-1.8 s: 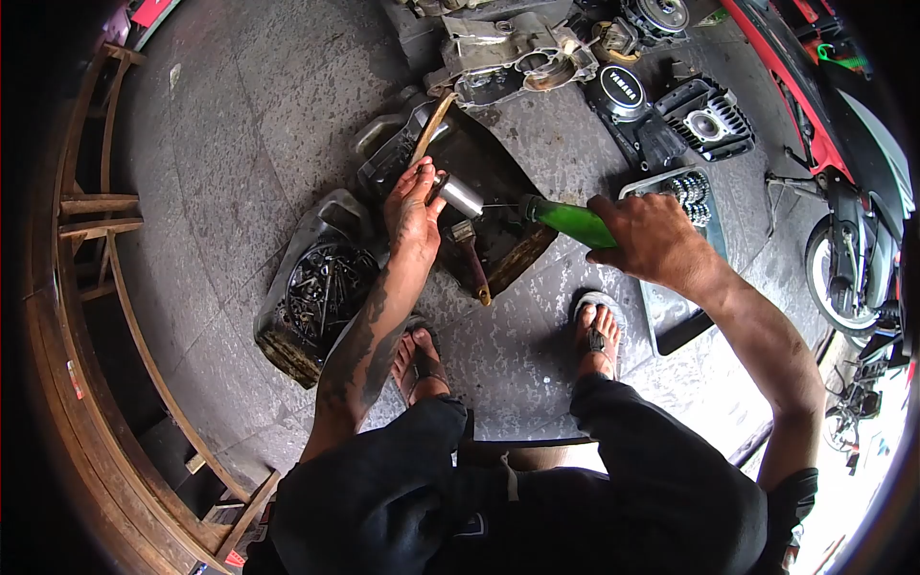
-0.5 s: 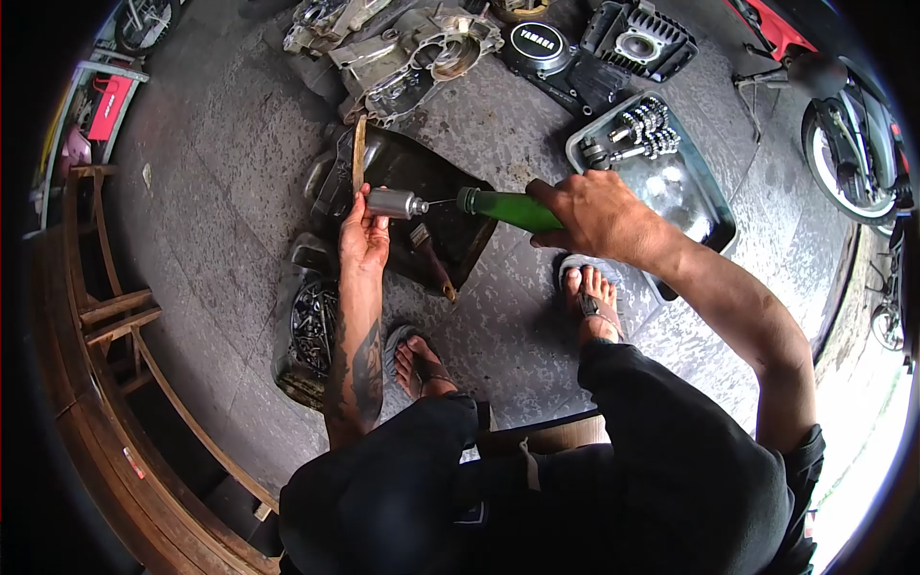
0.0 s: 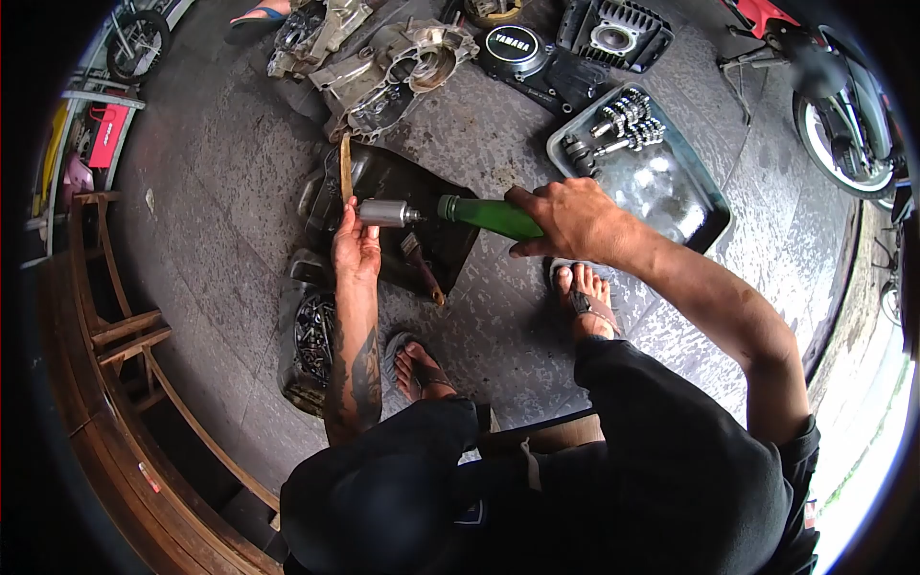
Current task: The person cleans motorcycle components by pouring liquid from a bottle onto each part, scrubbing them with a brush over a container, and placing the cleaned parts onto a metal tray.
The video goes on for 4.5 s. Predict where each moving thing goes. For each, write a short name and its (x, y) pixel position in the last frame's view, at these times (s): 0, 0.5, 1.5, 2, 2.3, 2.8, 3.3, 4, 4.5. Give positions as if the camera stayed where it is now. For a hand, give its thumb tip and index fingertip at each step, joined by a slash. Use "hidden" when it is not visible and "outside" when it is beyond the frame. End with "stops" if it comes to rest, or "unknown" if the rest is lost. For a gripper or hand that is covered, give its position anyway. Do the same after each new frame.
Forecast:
green plastic bottle: (496, 217) (658, 253) (703, 335) (715, 331) (718, 326) stops
silver metal cylinder part: (384, 213) (383, 206) (543, 153) (637, 157) (654, 169) (658, 162) (664, 178) (664, 155) (669, 165)
left hand: (345, 206)/(355, 199) (354, 190)/(350, 182) (520, 124)/(514, 108) (616, 134)/(610, 126) (628, 161)/(624, 159) (635, 158)/(625, 158) (647, 183)/(642, 194) (648, 164)/(637, 165) (647, 168)/(635, 155)
right hand: (520, 251)/(525, 204) (637, 276)/(665, 234) (691, 338)/(707, 317) (703, 333)/(709, 315) (709, 331)/(716, 311) stops

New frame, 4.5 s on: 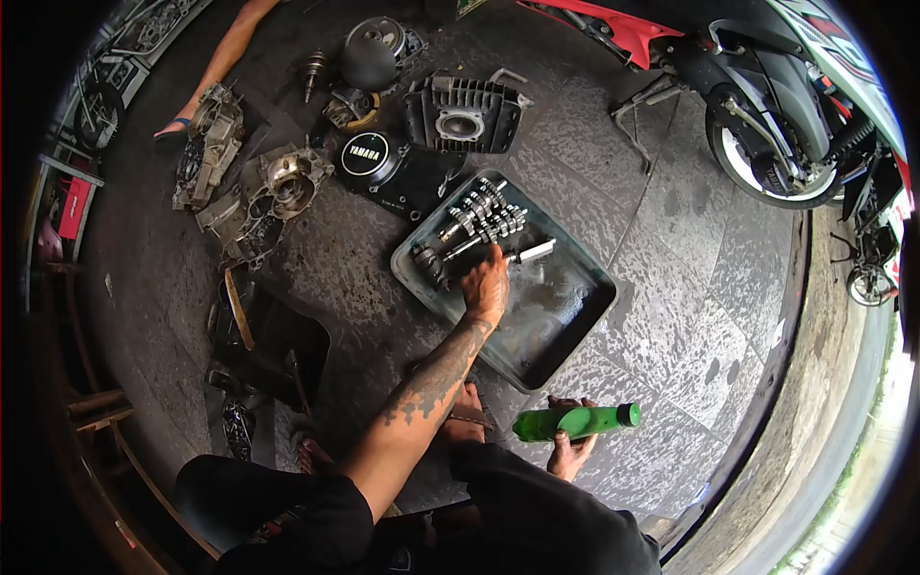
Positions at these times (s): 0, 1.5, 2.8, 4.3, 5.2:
green plastic bottle: (575, 423) (569, 418) (381, 326) (378, 360) (378, 360)
left hand: (507, 262)/(494, 249) (532, 265)/(527, 237) (225, 340)/(217, 326) (219, 366)/(207, 362) (217, 395)/(203, 375)
right hand: (559, 433)/(588, 401) (555, 432)/(582, 394) (364, 347)/(394, 304) (170, 502)/(109, 458) (247, 543)/(211, 504)

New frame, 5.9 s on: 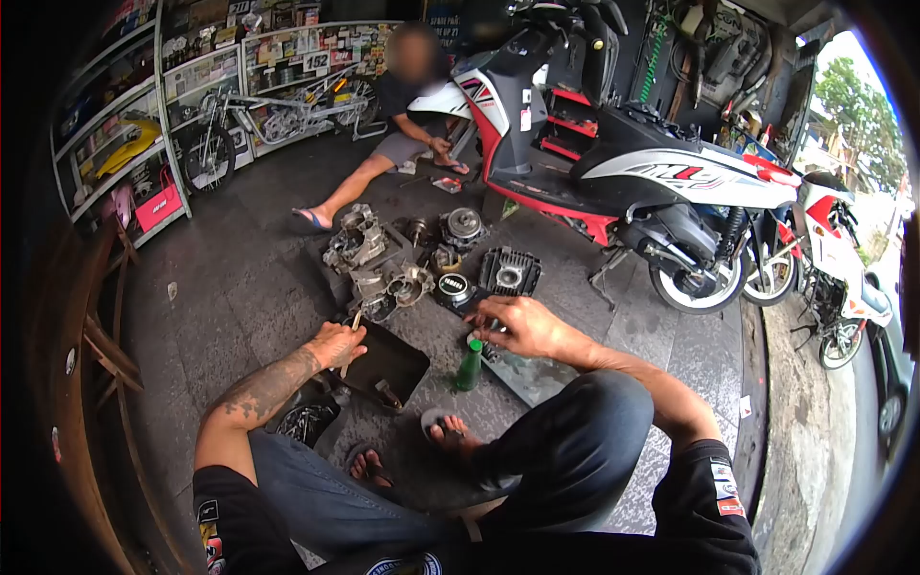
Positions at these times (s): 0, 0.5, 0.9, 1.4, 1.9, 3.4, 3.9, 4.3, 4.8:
left hand: (364, 350)/(359, 336) (359, 352)/(354, 336) (366, 345)/(358, 332) (361, 350)/(355, 335) (335, 336)/(330, 321) (274, 457)/(274, 454) (295, 462)/(285, 462) (296, 471)/(285, 471) (280, 471)/(264, 472)
right hand: (480, 337)/(477, 318) (475, 336)/(467, 319) (477, 340)/(470, 324) (477, 354)/(467, 337) (469, 357)/(458, 344) (420, 396)/(415, 393) stops

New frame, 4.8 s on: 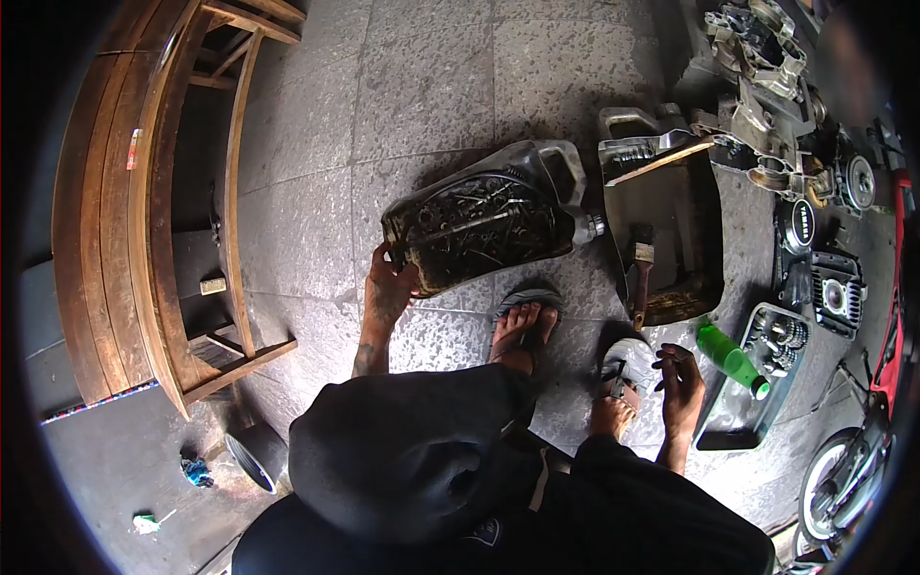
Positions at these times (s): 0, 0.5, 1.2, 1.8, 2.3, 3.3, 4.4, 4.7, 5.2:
wooden-handled paintbrush: (643, 282) (643, 282) (643, 282) (686, 287) (726, 291) (739, 273) (787, 228) (741, 245) (757, 287)
long metal shaft with lever end: (453, 230) (450, 226) (456, 214) (712, 225) (688, 216) (682, 197) (679, 224) (676, 239) (664, 217)
left hand: (414, 269)/(393, 245) (420, 234)/(395, 212) (424, 193)/(416, 189) (746, 207)/(733, 186) (718, 186)/(700, 210) (703, 176)/(698, 185) (685, 169)/(703, 183) (687, 170)/(702, 190) (652, 154)/(670, 171)
right hand: (668, 360)/(667, 349) (667, 361)/(666, 349) (664, 349)/(663, 324) (650, 295)/(659, 270) (726, 288)/(727, 283) (740, 267)/(734, 262) (789, 243)/(789, 231) (737, 272)/(738, 261) (752, 287)/(755, 275)

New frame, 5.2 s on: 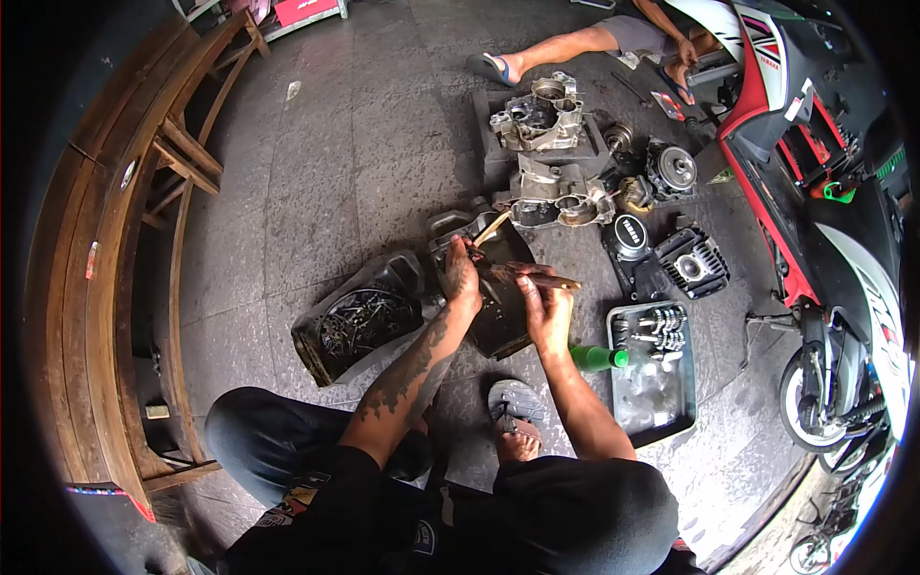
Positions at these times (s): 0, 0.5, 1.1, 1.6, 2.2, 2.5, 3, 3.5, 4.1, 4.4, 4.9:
wooden-handled paintbrush: (538, 279) (538, 284) (524, 259) (536, 283) (521, 269) (523, 277) (533, 265) (529, 273) (529, 275) (554, 264) (530, 230)
left hand: (452, 235)/(470, 241) (470, 245)/(475, 234) (479, 245)/(499, 250) (467, 235)/(488, 254) (447, 234)/(476, 241) (466, 233)/(490, 244) (458, 238)/(474, 240) (461, 237)/(476, 235) (460, 235)/(480, 244) (466, 239)/(484, 238) (489, 237)/(506, 235)
right hand: (526, 278)/(527, 271) (525, 286)/(529, 287) (506, 266)/(512, 260) (524, 288)/(529, 282) (503, 271)/(507, 266) (516, 289)/(521, 278) (514, 264)/(517, 259) (514, 275)/(518, 269) (509, 278)/(511, 273) (528, 261)/(533, 255) (521, 250)/(527, 236)

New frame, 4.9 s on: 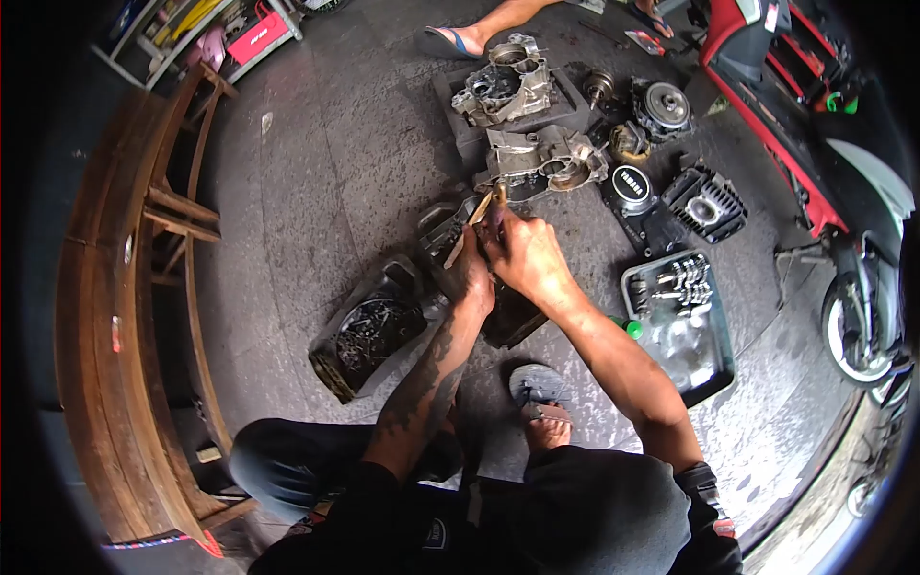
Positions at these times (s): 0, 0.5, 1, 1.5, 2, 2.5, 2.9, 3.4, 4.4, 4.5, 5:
wooden-handled paintbrush: (496, 213) (499, 215) (521, 234) (522, 275) (539, 210) (528, 216) (511, 217) (526, 206) (533, 237) (517, 274) (547, 234)
long metal shaft with lever end: (482, 252) (500, 252) (486, 240) (477, 261) (485, 254) (483, 257) (490, 254) (497, 252) (488, 274) stops
left hand: (466, 226)/(487, 219) (476, 223)/(497, 215) (456, 222)/(491, 226) (449, 221)/(474, 219) (464, 223)/(484, 223) (440, 231)/(489, 226) (448, 230)/(495, 224) (456, 231)/(502, 228) (453, 224)/(467, 234) (460, 221)/(468, 235) (473, 223)/(486, 234)
right hand: (493, 236)/(497, 219) (492, 229)/(496, 220) (501, 249)/(503, 237) (514, 283)/(524, 275) (511, 218)/(515, 209) (499, 222)/(502, 212) (493, 232)/(497, 221) (506, 219)/(516, 212) (518, 248)/(529, 250) (512, 281)/(519, 267) (522, 242)/(524, 232)

